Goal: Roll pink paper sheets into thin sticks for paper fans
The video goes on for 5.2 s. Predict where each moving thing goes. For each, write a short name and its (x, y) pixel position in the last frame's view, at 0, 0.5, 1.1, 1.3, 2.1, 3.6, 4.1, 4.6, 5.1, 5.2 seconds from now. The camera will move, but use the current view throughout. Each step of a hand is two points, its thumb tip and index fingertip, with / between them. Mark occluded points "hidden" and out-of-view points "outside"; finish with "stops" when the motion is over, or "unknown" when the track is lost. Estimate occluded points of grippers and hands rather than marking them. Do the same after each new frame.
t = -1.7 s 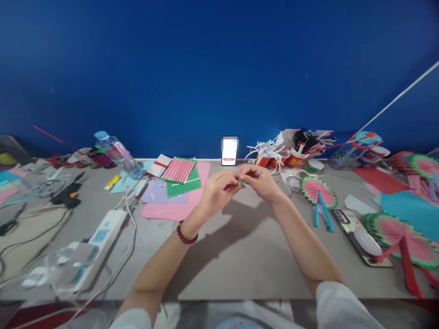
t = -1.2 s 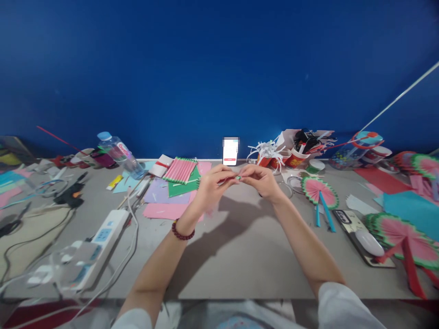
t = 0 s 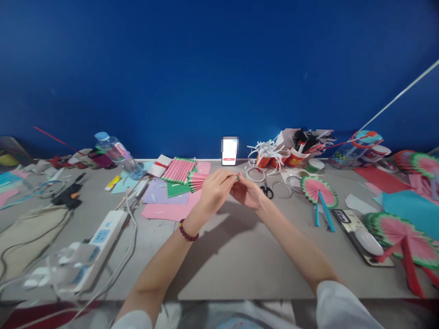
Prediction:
pink pleated paper with green edges: (219, 179) (225, 177) (230, 171) (230, 171) (231, 174) stops
left hand: (234, 180)/(238, 180) (229, 177)/(236, 174) (226, 173)/(230, 168) (225, 174)/(230, 169) (228, 176)/(228, 173) (225, 175)/(229, 175) (227, 175)/(230, 174) (227, 176)/(229, 174) (223, 174)/(226, 176) (223, 174)/(226, 176)

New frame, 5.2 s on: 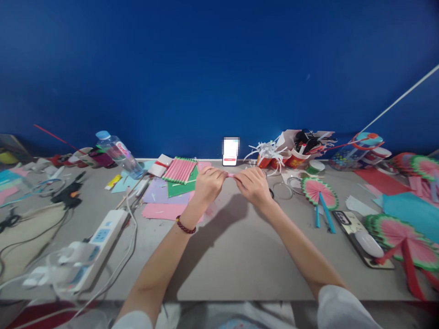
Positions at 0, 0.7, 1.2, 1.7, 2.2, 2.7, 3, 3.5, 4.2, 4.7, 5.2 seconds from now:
left hand: (224, 175)/(227, 176) (230, 176)/(228, 170) (233, 177)/(235, 175) (234, 181)/(240, 175) (233, 181)/(237, 175) (234, 180)/(232, 175) (234, 177)/(225, 173) (235, 178)/(241, 173) stops
right hand: (238, 179)/(234, 179) (241, 176)/(238, 178) (235, 180)/(233, 176) (239, 179)/(237, 178) (241, 180)/(237, 179) (239, 184)/(237, 181) (240, 180)/(240, 177) stops

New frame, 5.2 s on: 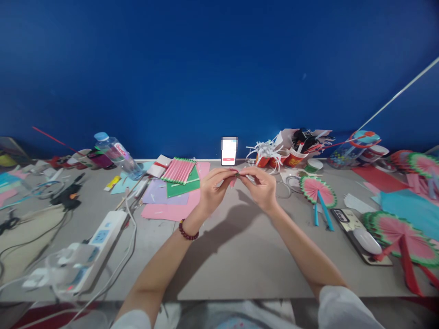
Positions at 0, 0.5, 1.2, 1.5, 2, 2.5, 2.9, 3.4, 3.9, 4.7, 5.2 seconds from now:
pink pleated paper with green edges: (233, 178) (233, 172) (234, 172) (233, 171) (234, 170) (232, 168) (234, 170) stops

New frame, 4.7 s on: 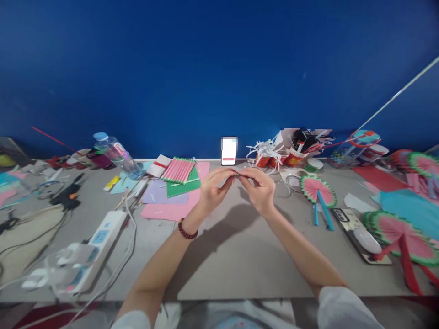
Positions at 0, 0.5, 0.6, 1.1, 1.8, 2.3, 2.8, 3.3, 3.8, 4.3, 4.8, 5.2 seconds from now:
pink pleated paper with green edges: (235, 173) (235, 173) (235, 173) (229, 186) (234, 197) (229, 189) (229, 184) (223, 178) (223, 174) (226, 174) stops
left hand: (232, 178)/(237, 175) (232, 177)/(236, 176) (232, 176)/(235, 176) (234, 176)/(235, 178) (240, 179)/(238, 185) (228, 170)/(228, 174) (223, 167)/(223, 171) (215, 163)/(212, 166) (211, 163)/(208, 163) (213, 167)/(212, 168) stops
right hand: (240, 177)/(238, 174) (241, 176)/(238, 175) (242, 176)/(239, 175) (238, 175)/(238, 173) (237, 174)/(238, 175) (230, 182)/(226, 182) (230, 182)/(228, 184) (231, 183)/(228, 185) (235, 178)/(235, 181) (239, 176)/(239, 175) (240, 175)/(242, 174) (238, 177)/(243, 177)

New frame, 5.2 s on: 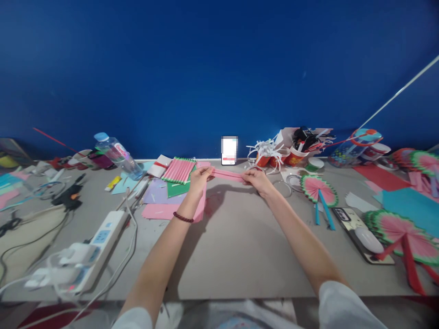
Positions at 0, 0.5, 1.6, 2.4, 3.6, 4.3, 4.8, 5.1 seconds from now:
left hand: (215, 167)/(213, 169) (215, 167)/(213, 169) (218, 174)/(217, 170) (237, 181)/(238, 177) (232, 178)/(236, 174) (232, 176)/(235, 174) (231, 175)/(229, 173) (233, 177)/(238, 173)
right hand: (238, 176)/(243, 176) (239, 178)/(242, 178) (245, 171)/(245, 172) (235, 180)/(233, 178) (238, 178)/(237, 174) (237, 178)/(240, 177) (237, 178)/(241, 177) (238, 177)/(242, 173)

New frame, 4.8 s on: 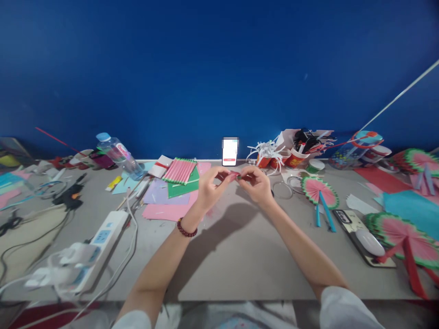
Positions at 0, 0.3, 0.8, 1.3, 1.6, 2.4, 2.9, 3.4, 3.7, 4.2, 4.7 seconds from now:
left hand: (232, 176)/(231, 174) (234, 178)/(239, 174) (234, 178)/(239, 173) (233, 178)/(239, 175) (232, 177)/(239, 175) (234, 178)/(239, 175) (230, 178)/(235, 174) (229, 178)/(234, 174) (231, 179)/(235, 175) (228, 177)/(231, 176) (226, 174)/(227, 174)
right hand: (238, 179)/(242, 178) (239, 178)/(243, 174) (241, 176)/(241, 174) (241, 177)/(242, 175) (240, 178)/(242, 176) (240, 176)/(237, 175) (241, 175)/(240, 175) (238, 177)/(234, 173) (241, 175)/(238, 175) stops

